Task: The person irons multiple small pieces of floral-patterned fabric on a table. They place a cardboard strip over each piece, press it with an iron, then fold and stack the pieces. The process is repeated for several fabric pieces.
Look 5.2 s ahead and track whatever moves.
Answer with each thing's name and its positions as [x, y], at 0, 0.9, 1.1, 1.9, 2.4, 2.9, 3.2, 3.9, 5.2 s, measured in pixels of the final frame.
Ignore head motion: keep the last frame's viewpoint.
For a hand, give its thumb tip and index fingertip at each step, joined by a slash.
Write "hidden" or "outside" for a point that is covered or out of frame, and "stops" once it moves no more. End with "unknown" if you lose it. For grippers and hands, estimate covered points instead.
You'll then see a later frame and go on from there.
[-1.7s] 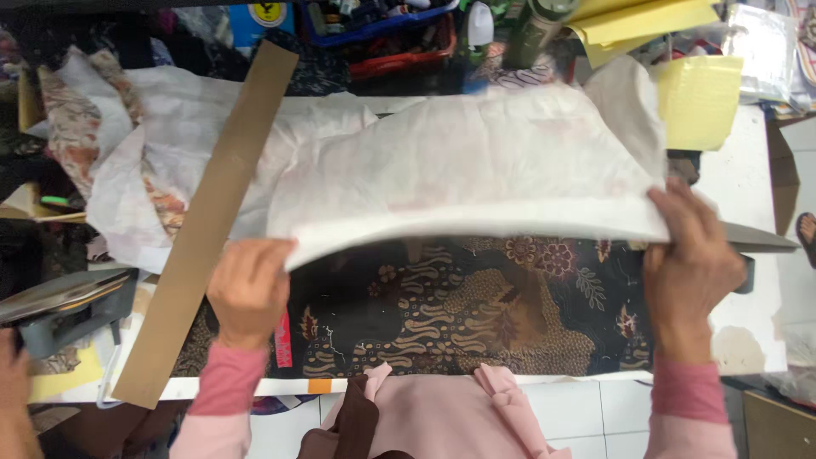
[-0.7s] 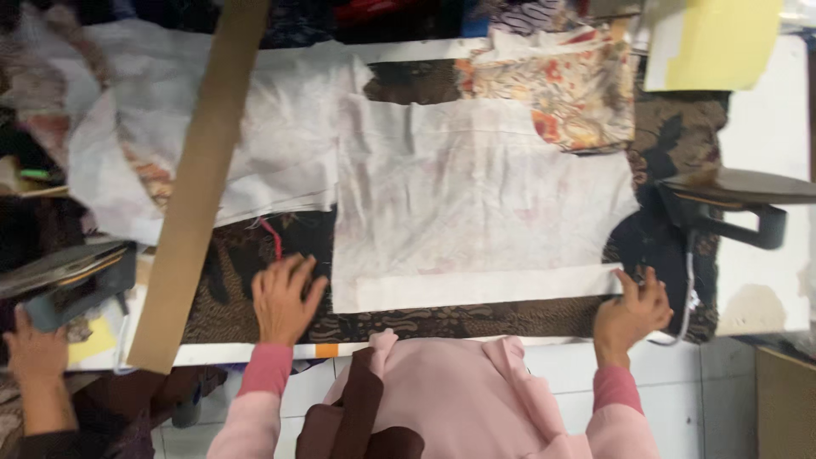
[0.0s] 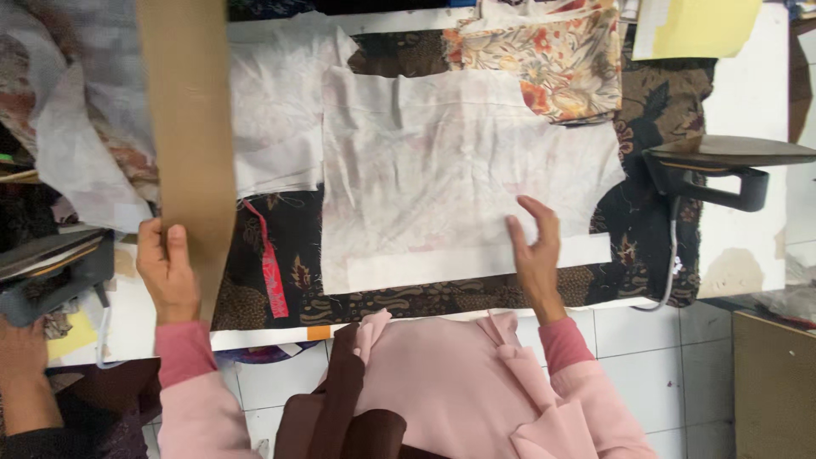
brown cardboard strip: [189, 147] [466, 243] [465, 240] [475, 240] [476, 240] [455, 240] stops
floral fabric piece with white back: [459, 185] [459, 185] [459, 185] [459, 185] [459, 185] [459, 185] [459, 185] [459, 185] [469, 168]
left hand: [181, 231]/[181, 227] [461, 237]/[464, 220] [455, 245]/[430, 214] [425, 258]/[378, 243] [427, 257]/[376, 247] [415, 264]/[390, 249] [406, 268]/[416, 248] [433, 288]/[418, 245] [417, 269]/[421, 259]
right hand: [507, 222]/[518, 200] [622, 224]/[629, 216] [611, 228]/[645, 216] [574, 269]/[578, 238] [574, 267]/[578, 233] [634, 255]/[612, 235] [640, 254]/[616, 232] [646, 247]/[614, 223] [589, 263]/[602, 238]

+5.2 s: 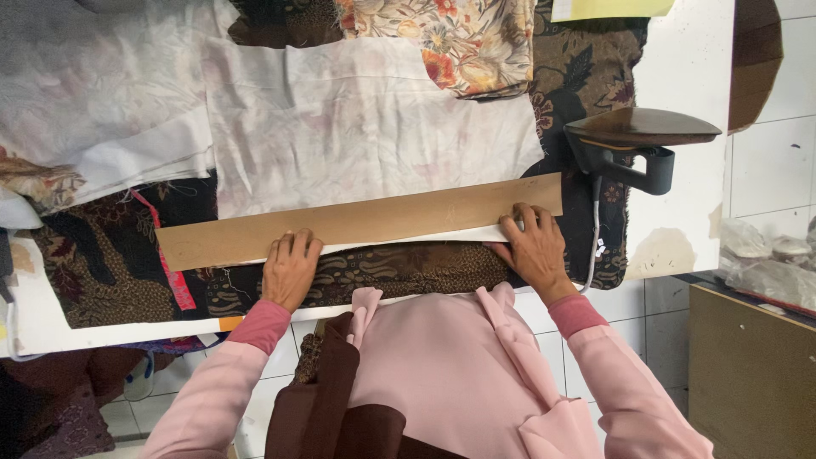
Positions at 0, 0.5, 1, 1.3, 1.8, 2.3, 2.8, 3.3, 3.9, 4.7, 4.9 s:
grey clothes iron: [632, 145] [632, 145] [632, 145] [632, 145] [632, 145] [632, 145] [632, 145] [581, 161] [538, 219] [483, 228] [476, 223]
left hand: [311, 255]/[315, 243] [318, 245]/[311, 243] [314, 239]/[313, 230] [339, 251]/[342, 240] [416, 234]/[349, 225] [418, 230]/[348, 227] [418, 229]/[347, 225] [416, 230]/[346, 224] [413, 227]/[346, 223] stops
right hand: [492, 246]/[505, 219] [500, 218]/[510, 215] [501, 220]/[513, 210] [500, 221]/[514, 211] [507, 218]/[519, 207] [514, 215]/[529, 205] [557, 204]/[577, 197] [584, 197]/[606, 184] [527, 241]/[555, 231] [476, 253]/[486, 234] [471, 249]/[481, 228]

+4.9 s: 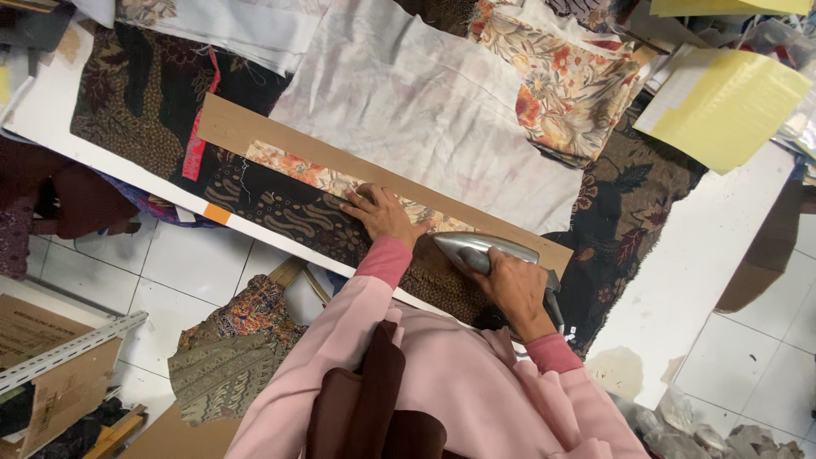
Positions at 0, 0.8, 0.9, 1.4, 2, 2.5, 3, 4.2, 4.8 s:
grey clothes iron: [487, 255] [464, 245] [440, 242] [436, 233] [437, 237] [436, 240] [398, 240] [325, 212] [306, 190]
left hand: [430, 224]/[373, 184] [368, 191]/[368, 184] [368, 190]/[367, 185] [327, 200]/[340, 191] [283, 179]/[282, 152] [278, 163]/[282, 149] [269, 160]/[276, 167] [270, 155]/[274, 150] [235, 119]/[254, 114]
right hand: [473, 273]/[492, 261] [446, 261]/[465, 252] [421, 260]/[440, 250] [409, 246]/[429, 234] [408, 244]/[428, 236] [396, 239]/[421, 238] [354, 240]/[376, 227] [271, 217]/[287, 205] [261, 184]/[276, 179]

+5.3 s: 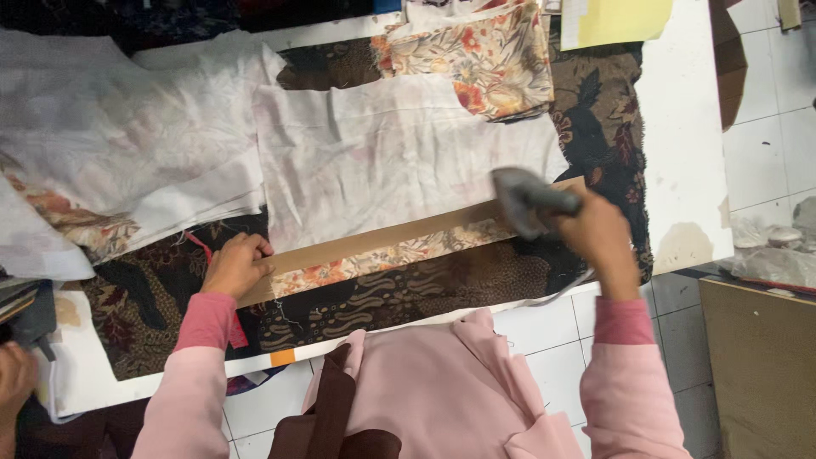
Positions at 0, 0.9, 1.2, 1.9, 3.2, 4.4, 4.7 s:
brown cardboard strip: [408, 233] [301, 249] [189, 205] [234, 196] stops
grey clothes iron: [530, 203] [651, 138] stops
floral fabric piece with white back: [402, 176] [411, 180] [416, 176] [350, 175] [324, 203] [464, 203] [487, 189]
left hand: [272, 267]/[267, 254] [102, 320]/[99, 319] [51, 350]/[37, 348] [278, 283]/[283, 275] [290, 302]/[295, 285] [345, 244]/[350, 225] [399, 180]/[420, 159]
right hand: [554, 216]/[561, 199] [533, 210]/[548, 216] [543, 214]/[548, 218] [346, 240]/[347, 231] [390, 270]/[387, 257] [556, 217]/[561, 178] [586, 167]/[593, 155]

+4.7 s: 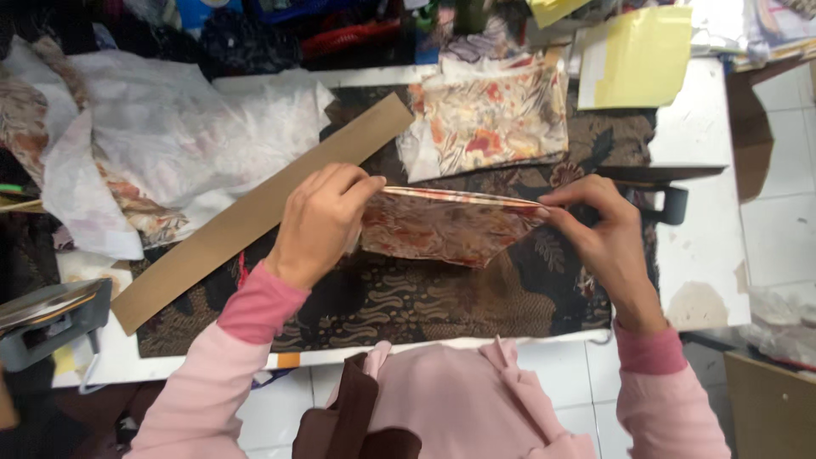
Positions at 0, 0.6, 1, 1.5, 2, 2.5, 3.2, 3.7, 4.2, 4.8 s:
floral fabric piece with white back: [453, 223] [458, 264] [458, 254] [457, 249] [493, 183] [492, 130] [511, 107] stops
floral fabric piece with white back: [204, 140] [204, 140] [204, 140] [204, 140] [204, 140] [204, 140] [204, 140] [222, 131] [195, 129] [404, 122]
left hand: [366, 203]/[383, 187] [403, 338]/[405, 327] [409, 257]/[408, 249] [428, 221]/[417, 207] [450, 164]/[444, 153] [418, 142]/[417, 125] [311, 194]/[307, 168] [314, 186]/[311, 184] [257, 180]/[256, 165] [241, 249]/[248, 223]
right hand: [543, 213]/[550, 204] [557, 334]/[559, 332] [526, 248]/[526, 247] [502, 228]/[520, 216] [557, 157]/[567, 148] [540, 118]/[567, 79] [320, 136]/[307, 112] [322, 188]/[311, 167] [291, 148]/[288, 143] [630, 155]/[621, 133]

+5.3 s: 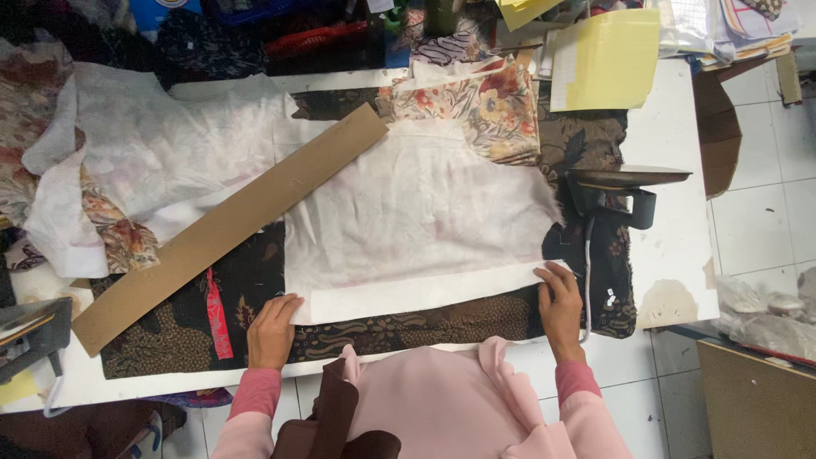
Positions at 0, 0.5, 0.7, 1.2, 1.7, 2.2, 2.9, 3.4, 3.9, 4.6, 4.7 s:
brown cardboard strip: [232, 224] [232, 224] [232, 224] [287, 237] [399, 279] [399, 278] [400, 277] [404, 280] [401, 278] [385, 279] [382, 278]
left hand: [285, 322]/[300, 298] [278, 317]/[287, 301] [246, 259]/[258, 252] [244, 278]/[244, 272] [356, 303]/[363, 299] [392, 331]/[377, 288] [392, 335]/[376, 293] [354, 297]/[319, 279] [356, 299]/[334, 277] [392, 327]/[375, 291] [389, 327]/[375, 292]
right hand: [544, 284]/[538, 271] [535, 290]/[524, 267] [402, 207]/[404, 186] [430, 195]/[438, 189] [548, 270]/[553, 262] [553, 273]/[547, 261] [552, 293]/[541, 268] [537, 303]/[532, 273] [542, 293]/[533, 271] [565, 287]/[537, 268] [559, 289]/[534, 270]

